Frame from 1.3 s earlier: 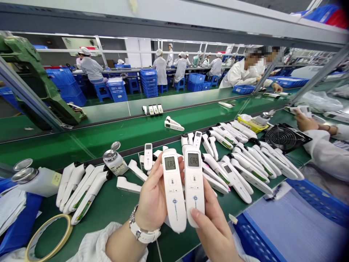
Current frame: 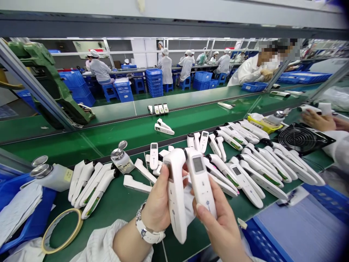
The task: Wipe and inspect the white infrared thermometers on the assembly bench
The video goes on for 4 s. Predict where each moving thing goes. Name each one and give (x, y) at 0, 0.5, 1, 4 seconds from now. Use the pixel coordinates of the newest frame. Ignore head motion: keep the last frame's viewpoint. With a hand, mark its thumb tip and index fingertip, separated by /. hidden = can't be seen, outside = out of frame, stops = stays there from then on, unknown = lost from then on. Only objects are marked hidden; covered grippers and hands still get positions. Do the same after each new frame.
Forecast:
white infrared thermometer: (177, 195) (143, 177) (136, 175) (164, 188)
white infrared thermometer: (201, 186) (164, 174) (154, 173) (184, 202)
pink and white toothbrush: hidden (221, 173) (210, 149) hidden
left hand: (164, 163)/(183, 175) (133, 148)/(149, 156) (129, 145)/(140, 155) (168, 167)/(180, 164)
right hand: (197, 202)/(203, 175) (213, 165)/(216, 168) (217, 155)/(210, 146) (232, 202)/(229, 197)

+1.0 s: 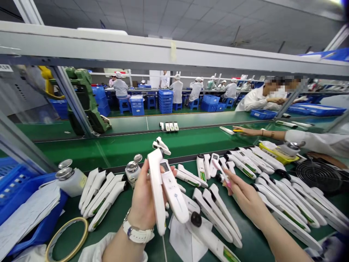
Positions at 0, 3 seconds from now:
white infrared thermometer: (157, 191) (182, 208)
white infrared thermometer: (173, 191) (202, 226)
left hand: (152, 161)/(162, 171) (188, 187)/(196, 186)
right hand: (230, 181)/(222, 170) (248, 240)/(245, 233)

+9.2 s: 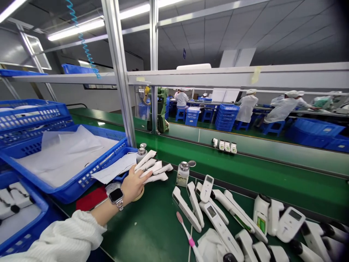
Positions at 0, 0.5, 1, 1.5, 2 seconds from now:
white infrared thermometer: hidden hidden (175, 161) (164, 157) (165, 161)
bunch of white thermometers: (153, 169) (149, 178) (149, 177) (148, 177) (152, 180)
left hand: (142, 182)/(151, 172) (139, 190)/(147, 180) (138, 190)/(146, 179) (136, 192)/(147, 180) (146, 193)/(153, 183)

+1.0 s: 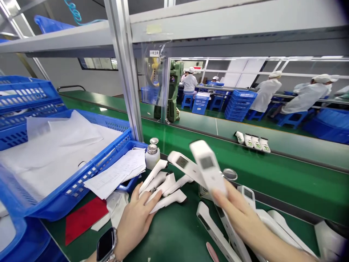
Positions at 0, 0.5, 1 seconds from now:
white infrared thermometer: (188, 167) (176, 157) (177, 163)
white infrared thermometer: (212, 173) (185, 159) (186, 165)
left hand: (151, 207)/(162, 191) (148, 210)/(164, 194) (162, 212)/(172, 197)
right hand: (205, 183)/(198, 176) (183, 162)/(182, 163) (185, 168)/(183, 169)

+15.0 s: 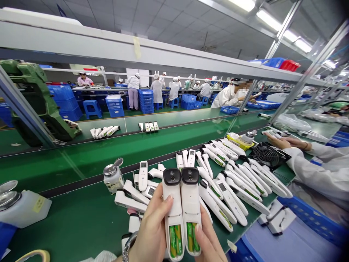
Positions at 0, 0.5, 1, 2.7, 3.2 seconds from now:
white infrared thermometer: (173, 213) (169, 204) (179, 213) (167, 216) (169, 216)
left hand: (172, 191)/(170, 177) (169, 189)/(164, 173) (179, 191)/(178, 184) (162, 182)/(185, 197) (164, 185)/(185, 208)

